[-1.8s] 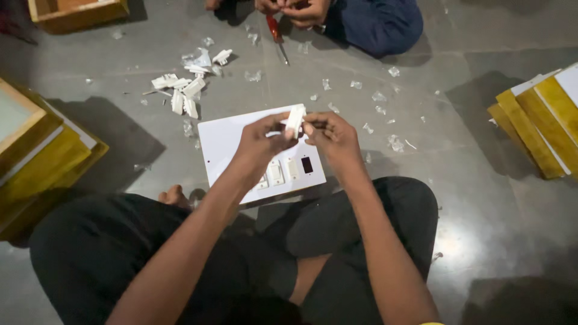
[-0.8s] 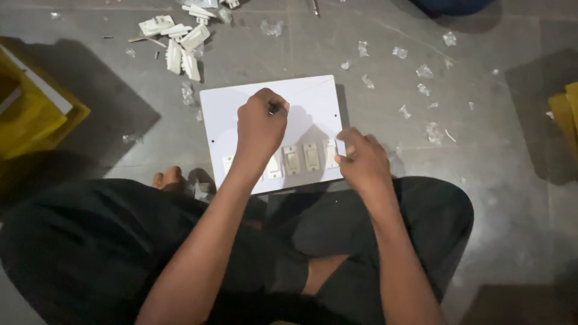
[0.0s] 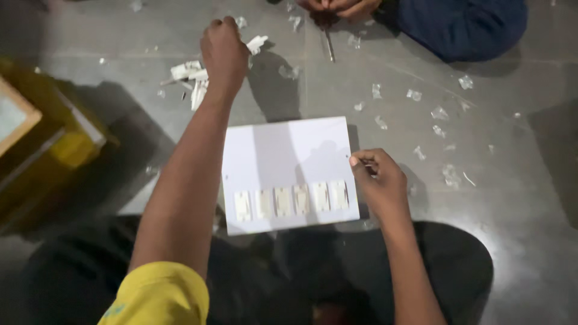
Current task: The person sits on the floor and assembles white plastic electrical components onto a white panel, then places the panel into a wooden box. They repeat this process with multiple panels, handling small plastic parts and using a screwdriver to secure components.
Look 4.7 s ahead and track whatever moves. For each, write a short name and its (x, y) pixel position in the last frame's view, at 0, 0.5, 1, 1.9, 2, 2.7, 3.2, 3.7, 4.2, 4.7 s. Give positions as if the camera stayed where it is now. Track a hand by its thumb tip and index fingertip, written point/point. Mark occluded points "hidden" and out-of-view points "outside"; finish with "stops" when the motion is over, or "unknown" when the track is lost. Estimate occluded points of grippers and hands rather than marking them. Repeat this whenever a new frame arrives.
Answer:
small clear plastic screw packet: hidden (252, 39) (311, 171) (331, 154) (342, 174) (318, 154) (324, 155) (321, 161) (312, 168) (289, 156)
left hand: (233, 41)/(232, 36) (253, 29)/(251, 25) (308, 176)/(305, 166) (337, 157)/(325, 165) (350, 182)/(337, 187) (313, 147)/(313, 156) (319, 154)/(321, 159) (315, 158)/(319, 163) (305, 170)/(309, 171) (276, 161)/(279, 146)
right hand: (351, 160)/(355, 156) (348, 140)/(351, 145) (317, 171)/(318, 167) (336, 156)/(334, 159) (354, 147)/(354, 146) (318, 162)/(324, 158) (331, 159)/(330, 156) (325, 161)/(327, 165) (318, 166)/(320, 171) (312, 175)/(307, 159)

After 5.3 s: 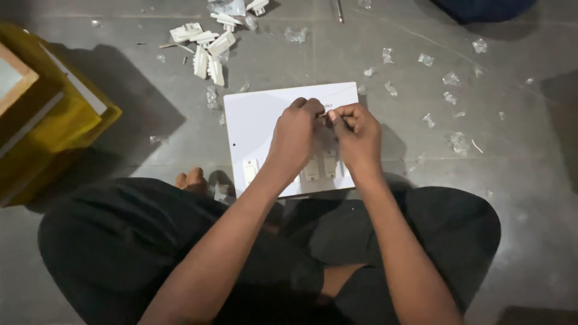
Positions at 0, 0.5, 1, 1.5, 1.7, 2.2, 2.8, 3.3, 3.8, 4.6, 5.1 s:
left hand: (315, 124)/(318, 114) (315, 125)/(314, 123) (312, 130)/(312, 125) (310, 130)/(313, 123) (313, 133)/(313, 124) (318, 135)/(319, 128) (341, 172)/(341, 151) (337, 165)/(339, 146) (314, 126)/(311, 113) (311, 117)/(311, 115) (310, 117)/(312, 113)
right hand: (330, 114)/(331, 115) (339, 140)/(333, 123) (338, 140)/(336, 117) (335, 147)/(334, 120) (333, 148)/(333, 118) (337, 145)/(332, 126) (362, 147)/(359, 142) (355, 173)/(351, 153) (338, 119)/(336, 107) (338, 134)/(329, 117) (336, 135)/(327, 116)

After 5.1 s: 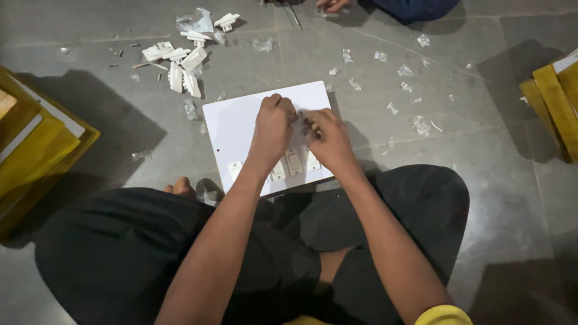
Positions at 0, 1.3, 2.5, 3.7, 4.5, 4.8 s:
left hand: (288, 119)/(289, 114) (282, 93)/(287, 88) (319, 168)/(316, 144) (318, 169)/(317, 144) (302, 181)/(319, 136) (298, 168)/(311, 131)
right hand: (313, 133)/(303, 116) (326, 42)/(324, 38) (338, 160)/(333, 153) (333, 164)/(346, 154) (336, 147)/(335, 149) (331, 143)/(324, 148)

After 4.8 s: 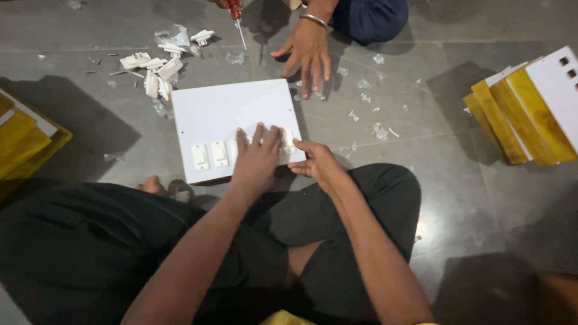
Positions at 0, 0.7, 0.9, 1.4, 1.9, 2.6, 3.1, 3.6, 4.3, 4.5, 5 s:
white switchboard panel with yellow wooden frame: (238, 131) (224, 63) (221, 11) outside outside outside stops
white switchboard panel with yellow wooden frame: (555, 95) (555, 95) (555, 95) (555, 95) (555, 95) (555, 95) (555, 95) outside outside (501, 122) (295, 193)
white plastic switch: (287, 140) (260, 67) (232, 21) outside outside outside outside hidden hidden hidden hidden
left hand: (266, 165)/(278, 130) (268, 106)/(242, 53) (264, 62)/(216, 7) outside outside (198, 35)/(176, 34) (347, 152)/(335, 132) (254, 187)/(238, 176) (261, 191)/(251, 186) (227, 129)/(272, 148) (220, 208)/(228, 194)
right hand: (296, 141)/(291, 147) (296, 86)/(289, 64) (295, 53)/(291, 33) (318, 75)/(310, 74) (310, 79)/(305, 78) (337, 78)/(334, 93) (469, 142)/(428, 122) (536, 135)/(576, 121) (564, 134)/outside outside (425, 220)/(387, 199)

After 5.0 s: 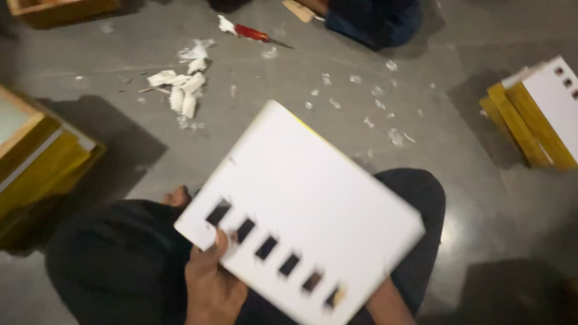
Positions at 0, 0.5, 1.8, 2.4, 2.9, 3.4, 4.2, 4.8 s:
white switchboard panel with yellow wooden frame: (298, 217) (250, 149) (237, 159) (237, 159) (237, 159) (242, 150) (210, 144) (210, 144)
white plastic switch: hidden hidden (272, 181) (283, 159) (287, 163) hidden hidden hidden
white plastic switch: hidden hidden hidden hidden hidden (140, 69) (235, 148) (236, 168)
left hand: (221, 232)/(228, 215) (233, 194)/(240, 206) (277, 186)/(271, 171) (275, 166)/(281, 140) (229, 124)/(235, 114) (144, 69)/(137, 62) (242, 151)/(245, 138) (240, 157)/(240, 147)
right hand: (428, 237)/(389, 216) (302, 143)/(298, 143) (274, 169)/(274, 170) (296, 156)/(298, 170) (288, 166)/(300, 160) (280, 196)/(302, 140) (257, 145)/(256, 137) (241, 143)/(243, 138)

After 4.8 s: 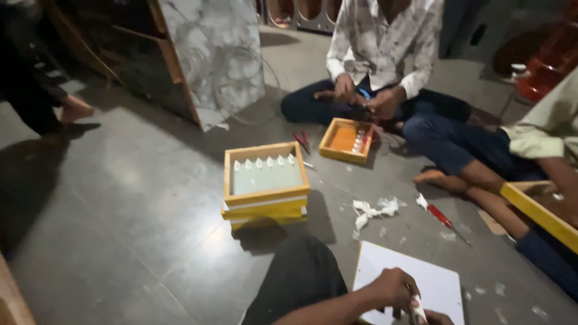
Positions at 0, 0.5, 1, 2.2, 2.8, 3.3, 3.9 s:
white plastic switch: (417, 309) hidden hidden (434, 302) stops
white plastic switch: hidden hidden hidden (368, 205) (390, 232) (416, 302) (406, 301)
left hand: (414, 305)/(416, 297) (419, 298)/(417, 294) (434, 320)/(436, 308) (402, 246)/(398, 238) (384, 238)/(390, 229) (413, 310)/(409, 295) (391, 316)/(391, 293)

